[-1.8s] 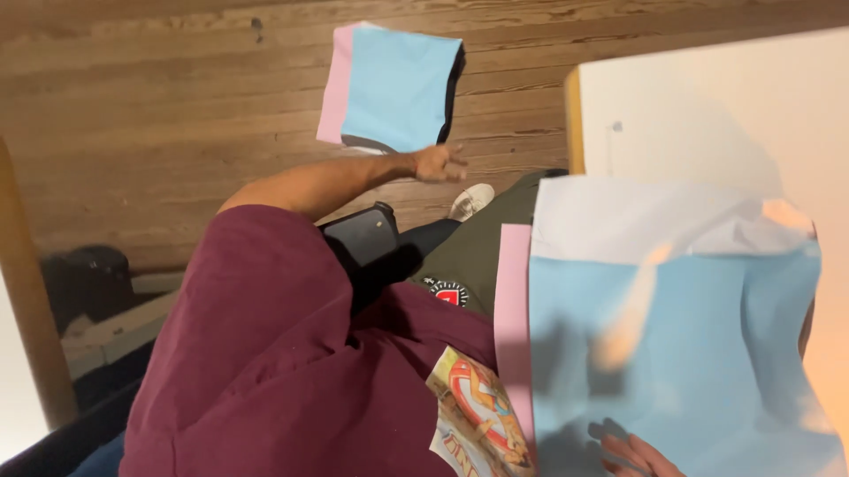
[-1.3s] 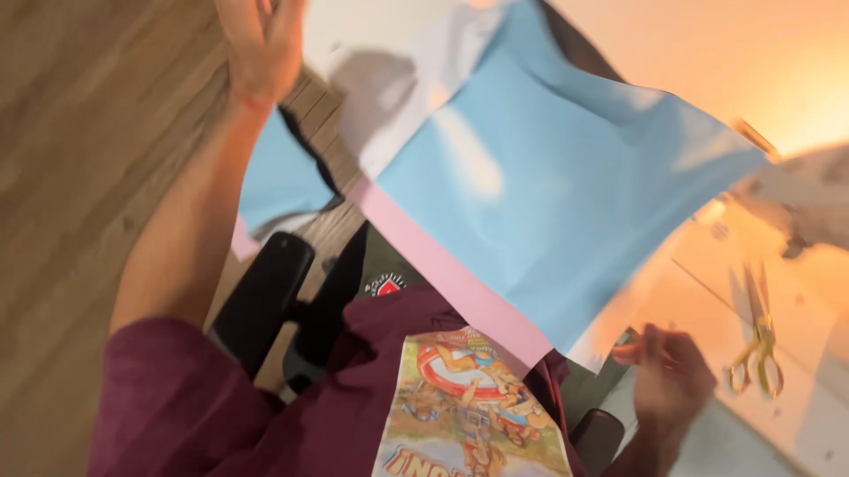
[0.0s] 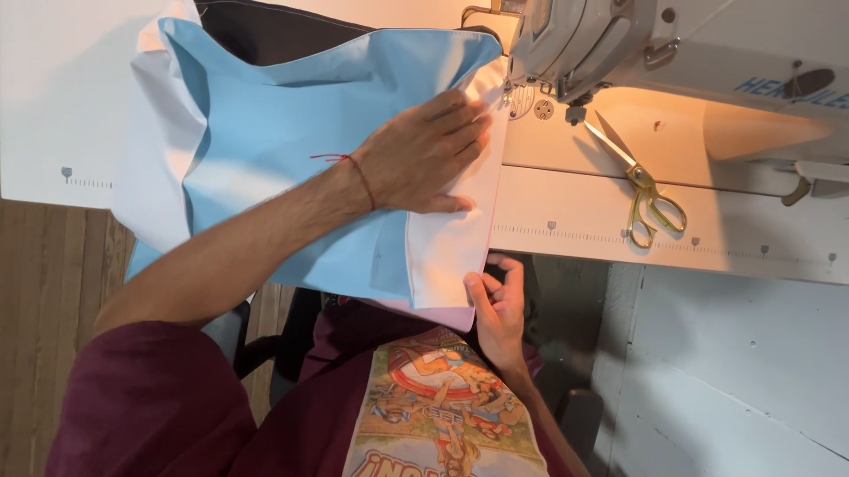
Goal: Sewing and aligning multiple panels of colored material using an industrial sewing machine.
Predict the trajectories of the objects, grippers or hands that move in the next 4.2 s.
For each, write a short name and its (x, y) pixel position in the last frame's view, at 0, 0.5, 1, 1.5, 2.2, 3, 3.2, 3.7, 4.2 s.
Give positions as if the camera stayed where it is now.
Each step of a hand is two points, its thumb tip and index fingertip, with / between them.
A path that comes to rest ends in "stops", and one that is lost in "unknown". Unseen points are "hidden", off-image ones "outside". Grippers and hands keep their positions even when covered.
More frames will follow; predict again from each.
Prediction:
blue, pink and white fabric bag: (316, 166) (308, 149) (311, 136) (313, 118) (317, 111) (317, 115) (320, 111) (323, 97) (323, 91)
left hand: (466, 211)/(465, 132) (462, 197)/(469, 119) (469, 174)/(475, 93) (472, 157)/(485, 70) (473, 188)/(476, 106) (475, 186)/(485, 112) (477, 182)/(491, 102) (480, 165)/(495, 88) (485, 164)/(491, 87)
right hand: (472, 276)/(482, 268) (465, 278)/(461, 275) (473, 276)/(475, 269) (478, 265)/(475, 265) (477, 251)/(466, 257) (470, 263)/(461, 262) (464, 264)/(454, 256) (470, 254)/(456, 246) (472, 255)/(458, 250)

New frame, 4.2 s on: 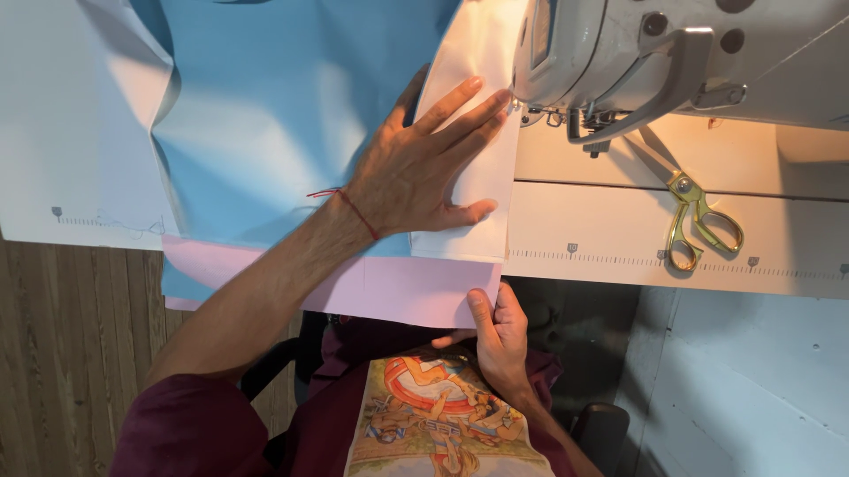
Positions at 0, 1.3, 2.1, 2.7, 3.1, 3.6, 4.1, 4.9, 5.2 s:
blue, pink and white fabric bag: (305, 126) (297, 124) (297, 101) (296, 91) (294, 81) (283, 66) (294, 68) (289, 75) (286, 72)
left hand: (488, 203)/(494, 118) (488, 216)/(495, 97) (487, 187)/(509, 63) (494, 161)/(514, 24) (496, 146)/(509, 4) (496, 112)/outside (493, 161)/(495, 127) (489, 181)/(489, 141) (490, 176)/(494, 131)
right hand: (476, 295)/(463, 285) (474, 288)/(502, 238) (479, 278)/(511, 207) (492, 251)/(512, 190) (488, 238)/(514, 173) (486, 221)/(515, 150) (446, 234)/(446, 201) (442, 239)/(441, 204) (567, 232)/(573, 206)

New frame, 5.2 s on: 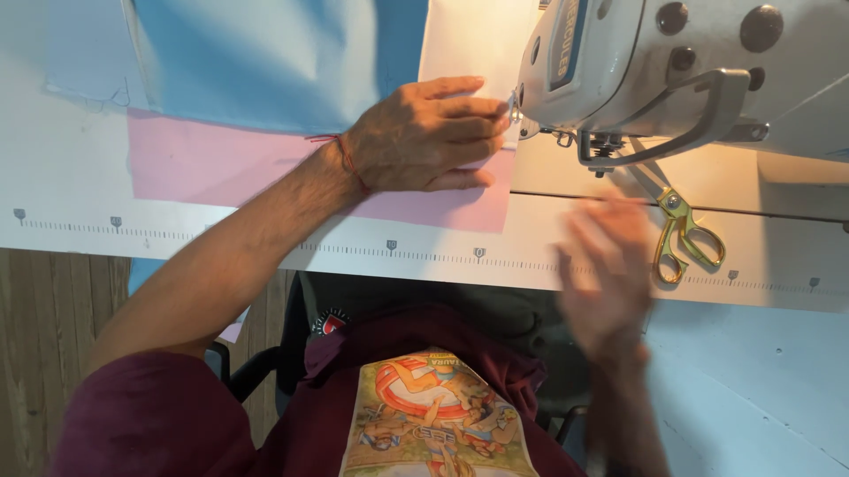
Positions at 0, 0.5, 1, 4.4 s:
blue, pink and white fabric bag: (285, 77) (289, 73) (289, 74) (306, 42)
left hand: (488, 187)/(493, 142) (495, 170)/(489, 128) (495, 160)/(490, 116) (497, 151)/(510, 79)
right hand: (562, 243)/(569, 218) (776, 249)/(833, 234) (767, 257)/outside (717, 275)/(730, 266)

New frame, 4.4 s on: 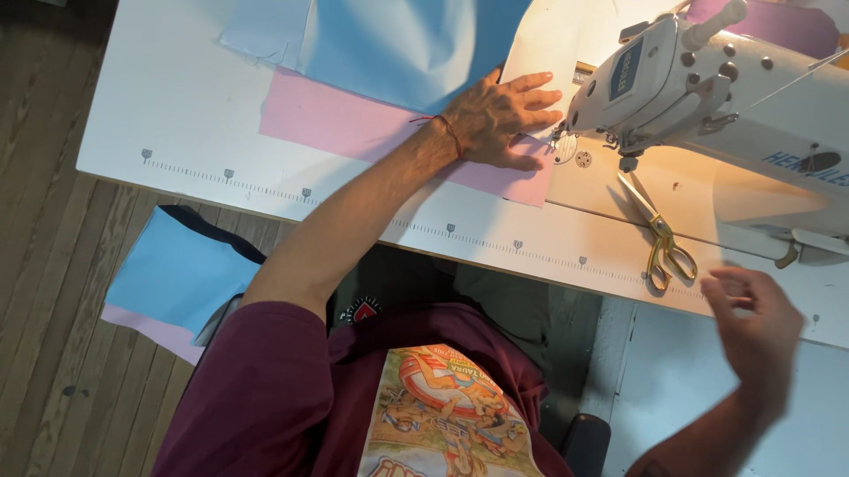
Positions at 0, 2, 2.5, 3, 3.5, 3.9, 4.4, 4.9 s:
blue, pink and white fabric bag: (398, 69) (389, 70) (377, 61) (287, 63) (271, 66) (281, 75) (269, 87) (245, 78)
gold-handled scissors: (661, 233) (661, 233) (661, 233) (661, 233) (664, 234) (590, 285) (449, 168) (474, 179)
left hand: (536, 170)/(551, 117) (530, 155)/(544, 99) (512, 159)/(527, 95) (430, 156)/(442, 89) (423, 131)/(431, 110) (435, 117)/(440, 101) (424, 129)/(427, 116) (331, 215)/(340, 197)

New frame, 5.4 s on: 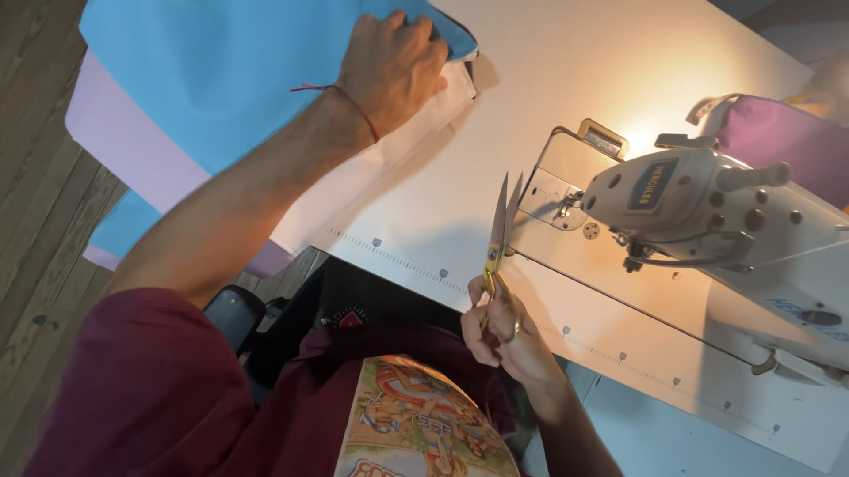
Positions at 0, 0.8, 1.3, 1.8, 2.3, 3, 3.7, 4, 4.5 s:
blue, pink and white fabric bag: (252, 99) (341, 84) (328, 65) (312, 104) (335, 118) (352, 145) (339, 147) (328, 160) (337, 187)
gold-handled scissors: (496, 257) (664, 303) (690, 281) (706, 288) stops
left hand: (442, 91)/(420, 56) (267, 153)/(275, 150) (374, 109)/(378, 50) (413, 216)/(418, 186) (444, 201)/(453, 186) (461, 266)/(463, 231) (477, 80)/(454, 46) (471, 129)/(478, 96) (462, 190)/(501, 150)
right hand: (519, 292)/(481, 304) (652, 350)/(674, 330) (654, 323)/(680, 300) (423, 272)/(433, 245) (459, 238)/(472, 225) (517, 222)/(491, 207) (449, 240)/(470, 256) (471, 211)/(502, 190) (541, 201)/(531, 197)

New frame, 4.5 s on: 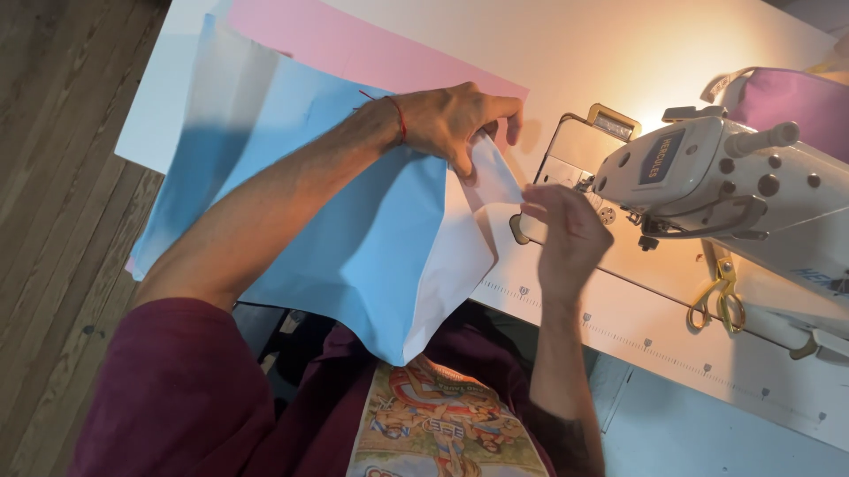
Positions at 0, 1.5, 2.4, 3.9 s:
blue, pink and white fabric bag: (338, 186) (319, 194) (350, 172) (364, 178)
left hand: (465, 183)/(504, 140) (449, 448)/(466, 433) (490, 156)/(484, 136) unknown
right hand: (547, 192)/(537, 188) (539, 418)/(552, 426) (564, 107)/(596, 35) (443, 297)/(427, 303)

